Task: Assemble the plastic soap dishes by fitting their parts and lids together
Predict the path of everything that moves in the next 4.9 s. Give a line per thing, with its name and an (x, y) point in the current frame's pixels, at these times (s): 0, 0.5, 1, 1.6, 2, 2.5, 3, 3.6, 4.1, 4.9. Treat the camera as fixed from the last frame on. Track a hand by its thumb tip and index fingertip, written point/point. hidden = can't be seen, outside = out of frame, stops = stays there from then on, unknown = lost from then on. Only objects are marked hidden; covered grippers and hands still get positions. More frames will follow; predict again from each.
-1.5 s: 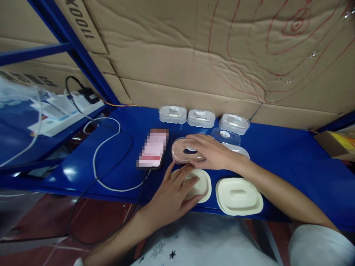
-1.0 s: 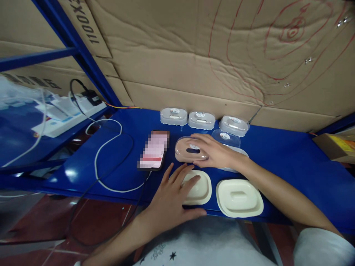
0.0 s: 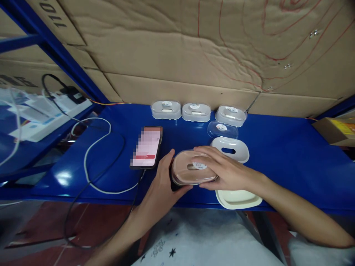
peach soap dish insert with clear lid: (193, 168) (192, 169) (191, 161) (185, 128) stops
cream soap dish base: (239, 198) (239, 198) (239, 198) (239, 198) (239, 192) (234, 191) stops
light grey slotted soap dish insert: (231, 150) (231, 150) (231, 150) (231, 150) (231, 150) (231, 150) (231, 150) (231, 150) (231, 150) (223, 158)
clear lid with sticker: (222, 131) (222, 131) (222, 131) (222, 131) (222, 131) (222, 131) (220, 131) (224, 124) (240, 149) (224, 155)
left hand: (187, 183)/(172, 151) (189, 182)/(182, 154) (186, 177)/(182, 153) (189, 182)/(191, 160) (193, 189)/(197, 167) (194, 193)/(199, 171) (194, 192)/(199, 173) (194, 192)/(198, 173) (193, 193)/(199, 174) (201, 214)/(208, 178)
right hand: (202, 184)/(190, 162) (200, 188)/(187, 164) (201, 187)/(193, 181) (211, 165)/(203, 159) (225, 175)/(212, 176) (228, 144)/(218, 142) (221, 137)/(218, 126) (224, 133)/(225, 117) (248, 161)/(236, 139) (232, 162)/(221, 143)

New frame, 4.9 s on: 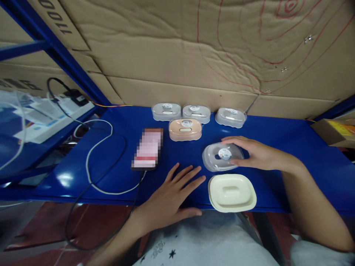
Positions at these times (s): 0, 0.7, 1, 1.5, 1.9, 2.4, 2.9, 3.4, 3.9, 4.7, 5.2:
cream soap dish base: (232, 193) (232, 193) (232, 193) (232, 193) (233, 193) (202, 182) (204, 187) (204, 188) hidden hidden hidden
light grey slotted soap dish insert: (221, 159) (213, 158) (212, 157) (212, 157) (213, 156) (212, 164) (206, 172) (205, 174) (205, 175) (213, 154) (218, 132)
clear lid with sticker: (224, 156) (213, 154) (213, 153) (212, 153) (212, 153) (211, 160) (206, 168) (205, 170) (205, 172) (213, 151) (218, 128)
left hand: (201, 215)/(207, 179) (197, 200)/(204, 172) (197, 201)/(203, 173) (196, 198)/(201, 174) (210, 216)/(213, 192) (193, 189)/(185, 161) (193, 189)/(188, 159) (192, 190)/(191, 161) (194, 191)/(193, 161) (194, 187)/(193, 160) (193, 188)/(196, 166)
right hand: (231, 163)/(220, 144) (218, 169)/(209, 143) (217, 168)/(208, 142) (215, 171)/(207, 143) (217, 170)/(207, 141) (219, 181)/(205, 149) (216, 187)/(199, 155) (215, 190)/(198, 157) (214, 190)/(196, 158) (215, 167)/(208, 139) (222, 137)/(223, 119)

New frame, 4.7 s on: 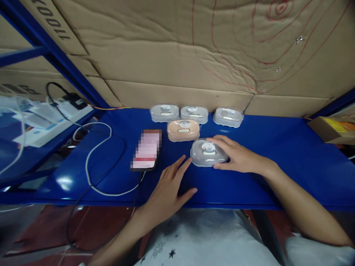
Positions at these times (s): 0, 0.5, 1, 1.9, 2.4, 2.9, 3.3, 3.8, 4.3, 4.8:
light grey slotted soap dish insert: (209, 153) (213, 131) (217, 125) stops
clear lid with sticker: (209, 150) (213, 128) (217, 122) stops
clear lid with sticker: (229, 115) (229, 115) (232, 118) (235, 153) (210, 154) (212, 146) (207, 150) (185, 151) stops
grey slotted soap dish insert: (228, 118) (228, 118) (232, 122) (234, 157) (203, 177) (207, 176) (210, 196) (211, 195) (203, 185) (212, 168)
left hand: (192, 186)/(191, 159) (192, 188)/(195, 165) (193, 188)/(195, 168) (194, 190)/(193, 161) (194, 193)/(190, 161) (193, 194)/(196, 171) (197, 220)/(198, 194) (198, 218)/(200, 189) (199, 208)/(194, 169) (189, 221)/(189, 178)
right hand: (214, 166)/(206, 138) (220, 137)/(220, 119) (230, 128)/(238, 111) (245, 170)/(230, 141) (216, 171)/(206, 146) (216, 158)/(210, 138) (210, 165)/(204, 142) (208, 156)/(201, 147) (213, 210)/(190, 169) (220, 188)/(205, 165)

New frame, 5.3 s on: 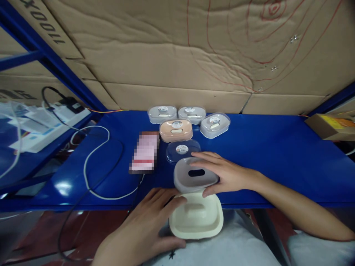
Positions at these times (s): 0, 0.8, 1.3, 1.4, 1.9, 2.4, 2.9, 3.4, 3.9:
cream soap dish base: (196, 216) (189, 213) (190, 211) (190, 210) (191, 207) (192, 206) (192, 198) stops
clear lid with sticker: (183, 151) (196, 150) (202, 149) (204, 147) (200, 169) (200, 171) (195, 160) (190, 157) (189, 157)
grey slotted soap dish insert: (196, 174) (200, 177) (200, 177) (200, 177) (200, 177) (200, 176) (194, 163) (190, 161) (189, 160)
left hand: (181, 245)/(187, 204) (172, 237)/(182, 197) (174, 234)/(186, 190) (174, 234)/(185, 188) (178, 231)/(183, 182) (179, 227)/(182, 177) (180, 217)/(181, 174) (180, 217)/(184, 176) (179, 216)/(185, 178)
right hand: (203, 197)/(189, 166) (208, 158)/(202, 146) (210, 162)/(204, 139) (211, 159)/(207, 137) (211, 188)/(200, 157) (207, 198)/(199, 161) (205, 179)/(195, 152) (203, 172)/(193, 152) (199, 175)/(192, 154)

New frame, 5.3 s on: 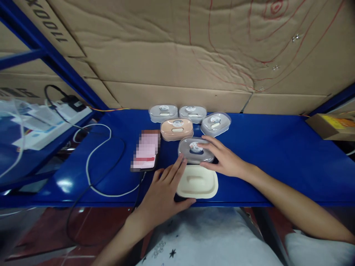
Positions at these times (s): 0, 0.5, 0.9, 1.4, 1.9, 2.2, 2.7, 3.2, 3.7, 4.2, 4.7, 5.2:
light grey slotted soap dish insert: (216, 125) (216, 125) (216, 125) (216, 125) (216, 125) (216, 125) (216, 125) (215, 140) (211, 176) (206, 182) stops
clear lid with sticker: (216, 121) (216, 121) (216, 121) (216, 121) (216, 121) (216, 121) (216, 121) (215, 136) (211, 170) (218, 144) (216, 133) (210, 130)
clear lid with sticker: (196, 148) (201, 143) (197, 168) (195, 169) (192, 169) (189, 154) (178, 146) stops
grey slotted soap dish insert: (196, 151) (201, 147) (197, 172) (195, 172) (192, 172) (189, 156) (178, 149) stops
left hand: (192, 196)/(187, 160) (191, 191)/(186, 159) (187, 185)/(179, 156) (187, 184)/(186, 158) (185, 185)/(182, 158) (176, 174)/(175, 154) (183, 181)/(190, 164) (184, 185)/(192, 169) (198, 200)/(194, 168) (196, 200)/(193, 168) (196, 201)/(195, 169) (199, 202)/(197, 168)
right hand: (202, 164)/(197, 146) (205, 160)/(202, 140) (204, 190)/(195, 157) (199, 191)/(193, 160) (203, 187)/(190, 161) (201, 172)/(196, 161) (213, 147)/(204, 137) (219, 153)/(213, 131) (225, 196)/(206, 158) (222, 157)/(215, 137) (221, 142)/(220, 127) (218, 205)/(195, 170)

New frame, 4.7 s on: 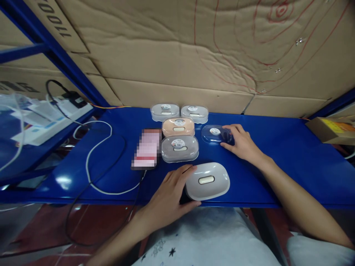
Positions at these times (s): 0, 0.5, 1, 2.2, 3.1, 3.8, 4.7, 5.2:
cream soap dish base: hidden hidden (204, 195) (206, 177) (234, 187) stops
light grey slotted soap dish insert: (207, 182) (207, 184) (210, 177) (225, 147) stops
clear lid with sticker: (180, 146) (180, 146) (180, 146) (180, 146) (192, 167) (186, 150) stops
grey slotted soap dish insert: (180, 149) (180, 149) (180, 149) (180, 149) (192, 171) (192, 192) (187, 179) (189, 173)
cream soap dish base: hidden hidden hidden hidden hidden (192, 191) (195, 192) (187, 209)
left hand: (196, 201)/(196, 169) (199, 202)/(198, 168) (198, 200)/(196, 168) (191, 185)/(191, 163) (189, 184)/(180, 156) (183, 210)/(182, 173) (185, 194)/(171, 159) (171, 223)/(178, 181)
right hand: (221, 143)/(221, 127) (218, 205)/(196, 170) (219, 198)/(201, 168) (213, 193)/(204, 177) (203, 182)/(192, 162) (202, 160)/(190, 150) (201, 187)/(192, 175) (200, 188)/(194, 173)

